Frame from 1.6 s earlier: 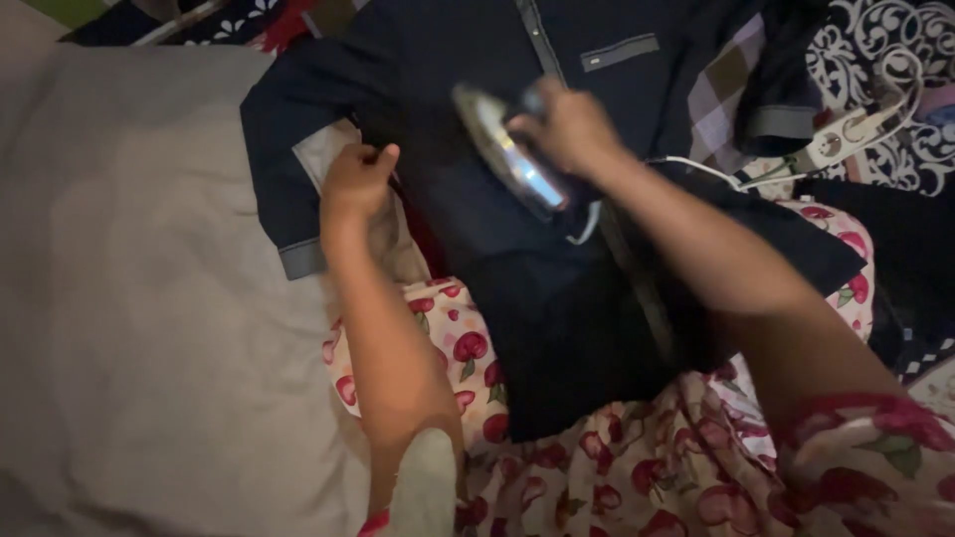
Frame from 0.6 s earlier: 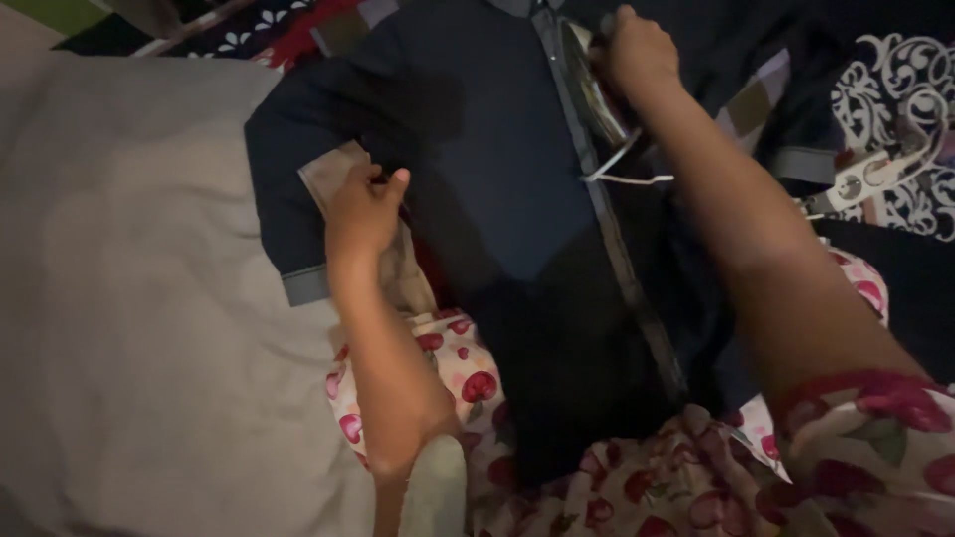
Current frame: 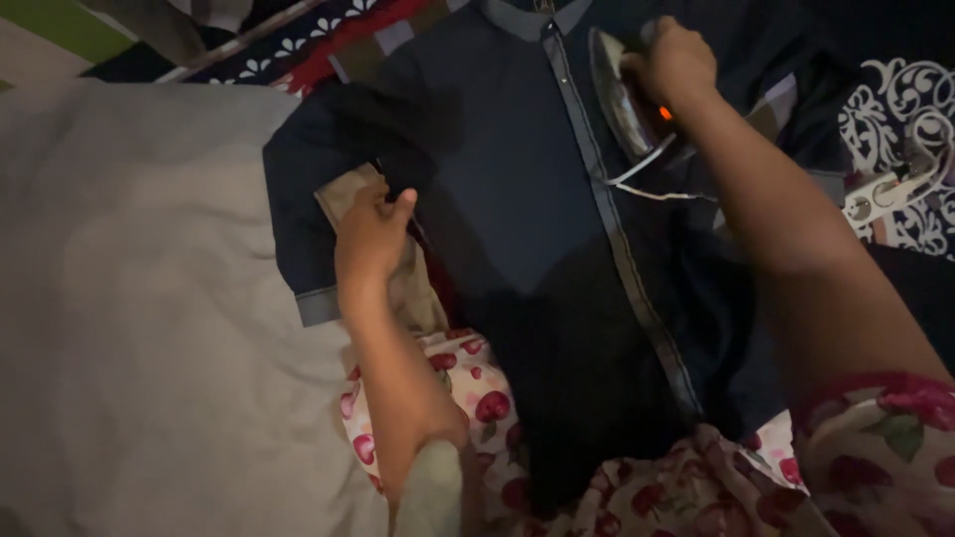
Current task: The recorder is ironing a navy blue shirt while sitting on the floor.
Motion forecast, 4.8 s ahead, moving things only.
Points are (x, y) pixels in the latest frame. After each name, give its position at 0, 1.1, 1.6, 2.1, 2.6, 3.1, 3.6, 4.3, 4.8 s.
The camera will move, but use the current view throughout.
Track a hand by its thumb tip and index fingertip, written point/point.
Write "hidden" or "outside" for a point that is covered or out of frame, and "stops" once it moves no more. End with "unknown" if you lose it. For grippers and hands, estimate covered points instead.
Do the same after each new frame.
electric clothes iron: (633, 92) (652, 31) (664, 30) (869, 140) outside outside outside outside outside
navy blue shirt with gray trim: (597, 224) (597, 224) (597, 224) (597, 224) (601, 270) (617, 270) (631, 314) (618, 279) (662, 157)
left hand: (412, 190)/(381, 186) (418, 190)/(388, 185) (416, 188)/(387, 184) (426, 215)/(395, 212) (454, 245)/(396, 229) (513, 320)/(469, 309) (543, 421)/(503, 397) (541, 489)/(517, 473) (355, 188)/(376, 192)
right hand: (624, 60)/(659, 31) (635, 4)/outside (646, 18)/(666, 4) unknown

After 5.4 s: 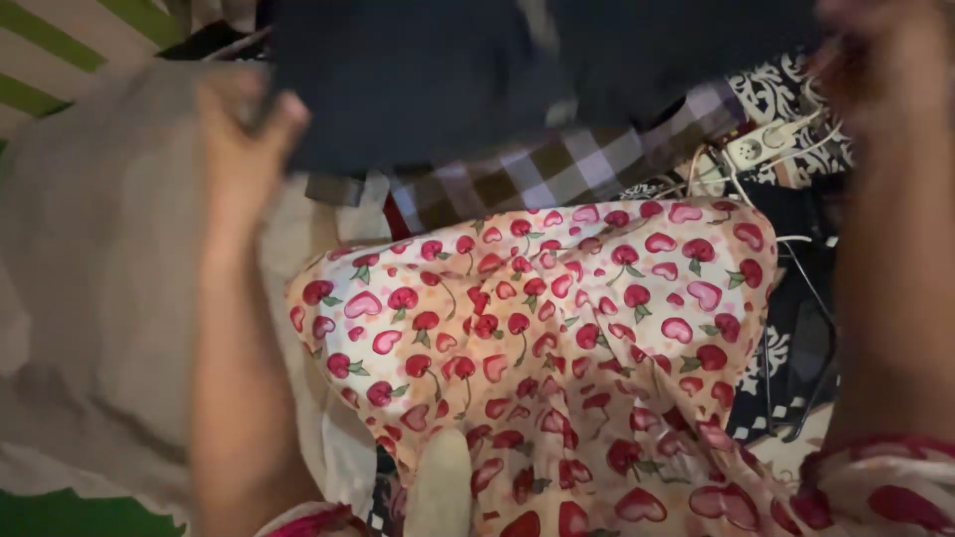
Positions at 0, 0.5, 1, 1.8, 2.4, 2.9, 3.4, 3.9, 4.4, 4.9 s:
navy blue shirt with gray trim: (522, 67) (482, 103) (484, 122) (502, 144) (500, 141) (503, 144) (500, 145) (500, 144) (504, 133) (492, 129)
left hand: (296, 113)/(257, 101) (385, 244)/(362, 223) (347, 270)/(333, 280) (519, 302)/(514, 279) (525, 304)/(522, 286) (524, 298)/(520, 289) (523, 298)/(524, 287) (526, 295)/(523, 286) (520, 284)/(516, 276) (548, 307)/(537, 275)
right hand: (809, 31)/(840, 9) (647, 197)/(654, 184) (709, 200)/(704, 207) (577, 280)/(572, 253) (548, 295)/(548, 287) (548, 311)/(543, 295) (546, 295)/(544, 288) (555, 262)/(555, 259) (551, 303)/(554, 292) (874, 267)/outside

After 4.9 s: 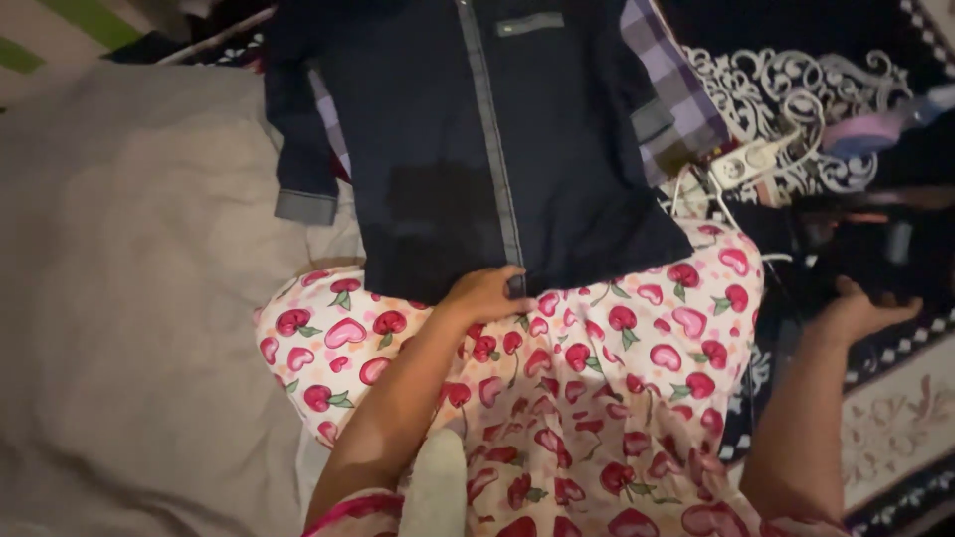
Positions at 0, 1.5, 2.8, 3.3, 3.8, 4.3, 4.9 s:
electric clothes iron: (865, 231) (836, 47) (516, 122) (520, 123) (540, 62) (542, 48) (564, 48)
left hand: (531, 302)/(522, 270) (533, 289)/(537, 273) (563, 334)/(535, 294) (561, 338)/(538, 309) (554, 328)/(543, 300) (551, 324)/(548, 302) (554, 314)/(553, 298)
right hand: (844, 279)/(921, 284) (846, 36)/(843, 15) (520, 119)/(547, 109) (523, 118)/(549, 110) (545, 47)/(575, 39) (549, 35)/(581, 24) (574, 35)/(609, 24)

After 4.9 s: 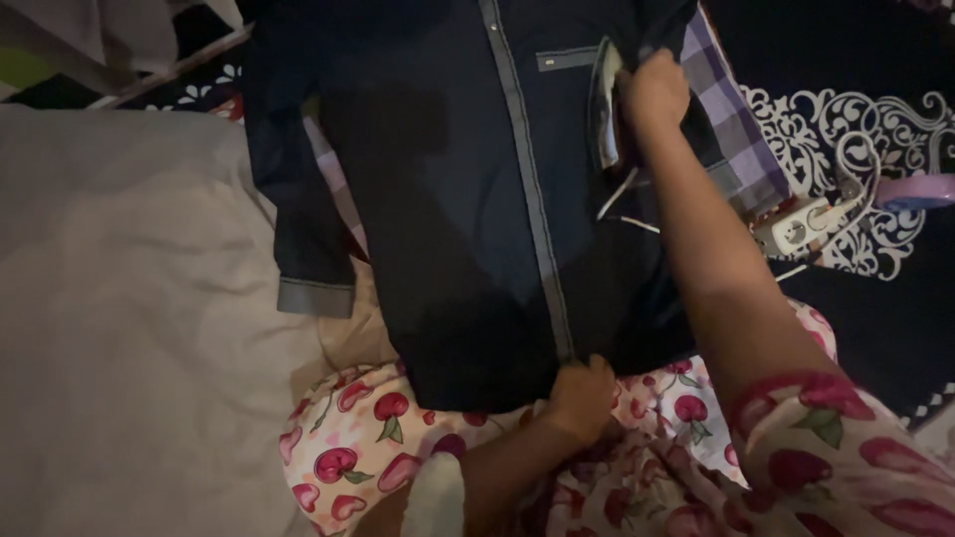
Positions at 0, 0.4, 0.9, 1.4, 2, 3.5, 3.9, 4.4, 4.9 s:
electric clothes iron: (621, 104) (628, 126) (636, 102) (642, 112) (605, 152) (569, 144) (578, 210) (435, 143) (442, 203)
left hand: (600, 396)/(597, 376) (600, 398)/(595, 377) (597, 401)/(596, 374) (607, 406)/(611, 361) (622, 419)/(616, 365) (624, 395)/(618, 377) (424, 248)/(390, 260) (393, 247)/(380, 242) (410, 273)/(399, 262)
right hand: (617, 74)/(659, 64) (631, 96)/(670, 90) (640, 69)/(676, 65) (648, 78)/(686, 74) (597, 127)/(632, 121) (552, 117)/(585, 108) (557, 181)/(595, 170) (406, 123)/(444, 96) (430, 199)/(458, 175)

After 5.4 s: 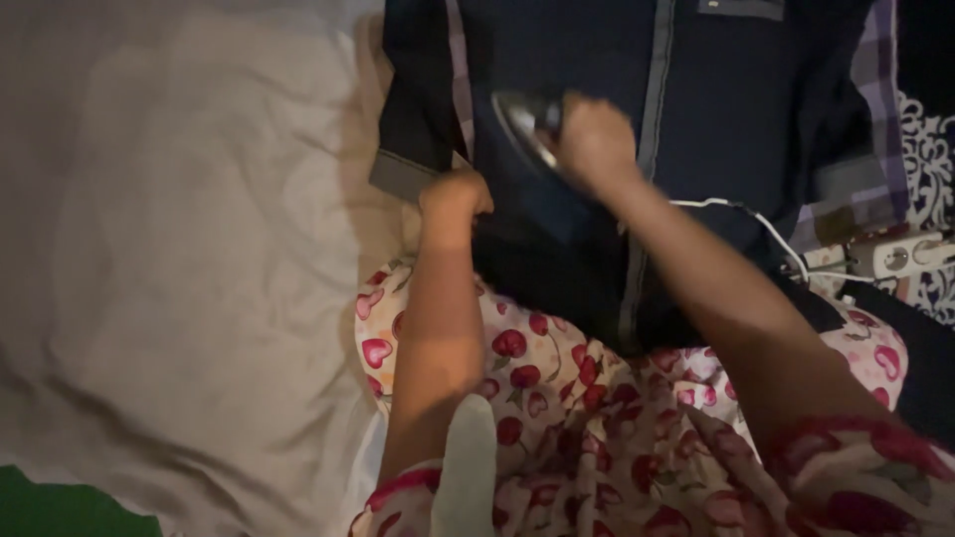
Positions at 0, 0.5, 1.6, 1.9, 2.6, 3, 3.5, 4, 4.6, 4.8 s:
electric clothes iron: (543, 137) (545, 117) (582, 114) (610, 61) (612, 12) (592, 40) (545, 132) (503, 66) (516, 114) (647, 130)
left hand: (485, 212)/(470, 188) (479, 201)/(467, 199) (538, 163)/(518, 148) (540, 164)/(515, 147) (547, 157)/(521, 148) (547, 165)/(518, 153) (488, 108)/(462, 89) (464, 107)/(438, 106) (451, 102)/(444, 106) (492, 116)/(465, 122)
right hand: (540, 139)/(567, 128) (531, 108)/(563, 88) (583, 83)/(618, 74) (617, 18)/(652, 8) outside outside (549, 112)/(577, 94) (493, 36)/(527, 11) (519, 92)/(551, 66) (658, 101)/(690, 83)

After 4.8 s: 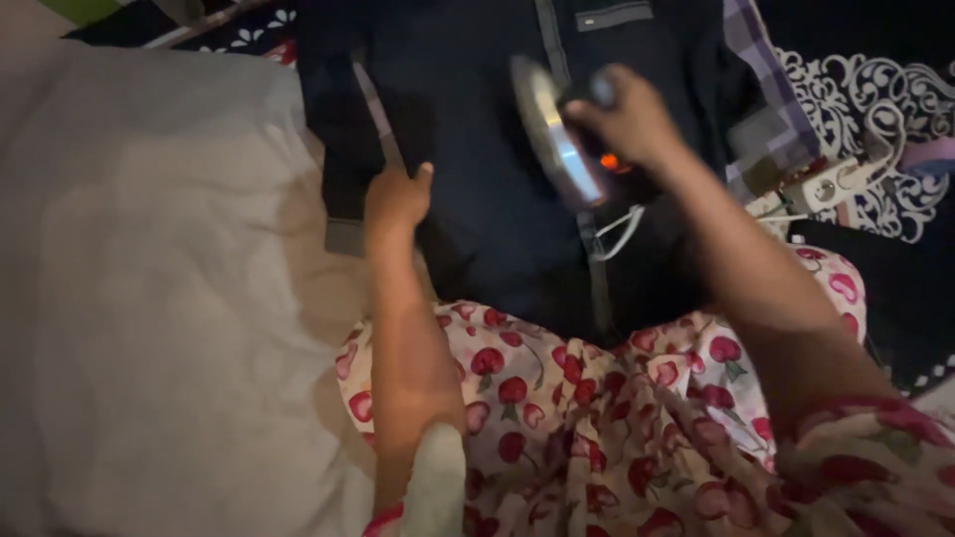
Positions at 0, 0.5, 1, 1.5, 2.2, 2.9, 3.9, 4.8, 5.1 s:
electric clothes iron: (570, 137) (618, 103) (614, 129) (622, 124) (688, 97) (698, 89) (635, 165) (617, 145) (627, 216)
left hand: (425, 159)/(403, 169) (448, 177)/(403, 172) (446, 179)/(416, 188) (436, 190)/(416, 192) (437, 189)/(417, 192) (436, 193)/(421, 178) (444, 226)/(420, 219) (446, 184)/(413, 177) (445, 185)/(412, 177)
right hand: (570, 110)/(597, 86) (610, 80)/(645, 58) (604, 109)/(642, 89) (616, 98)/(651, 85) (690, 64)/(734, 53) (703, 54)/(744, 45) (629, 144)/(665, 134) (609, 124)/(641, 106) (624, 194)/(657, 187)

